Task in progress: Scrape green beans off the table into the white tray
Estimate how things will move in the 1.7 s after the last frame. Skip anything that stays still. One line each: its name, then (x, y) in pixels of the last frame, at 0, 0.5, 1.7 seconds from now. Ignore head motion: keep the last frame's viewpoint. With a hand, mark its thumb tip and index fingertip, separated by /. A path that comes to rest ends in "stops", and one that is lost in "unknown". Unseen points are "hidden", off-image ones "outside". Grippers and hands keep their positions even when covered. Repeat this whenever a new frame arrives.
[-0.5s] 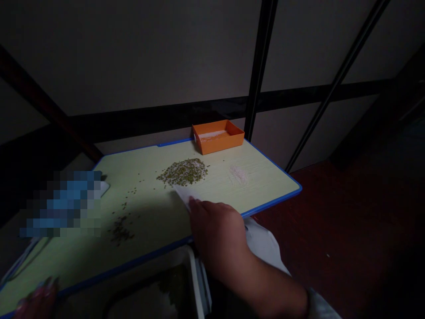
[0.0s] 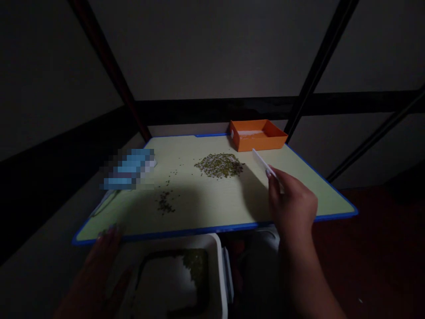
white plastic scraper: (264, 164) (192, 183) (158, 186)
right hand: (270, 176)/(265, 170) (201, 188)/(194, 186) (170, 186)/(160, 188)

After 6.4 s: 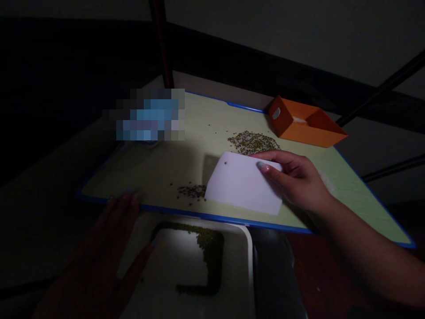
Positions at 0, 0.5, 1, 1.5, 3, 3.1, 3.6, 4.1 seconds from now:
white plastic scraper: (244, 183) (240, 190) (239, 184) (236, 188) (234, 192) (236, 188) (231, 189) (260, 163)
right hand: (256, 167)/(249, 161) (251, 173)/(245, 168) (255, 170)/(247, 162) (249, 175)/(241, 166) (248, 176)/(240, 168) (250, 174)/(241, 166) (245, 179)/(235, 165) (281, 155)/(277, 143)

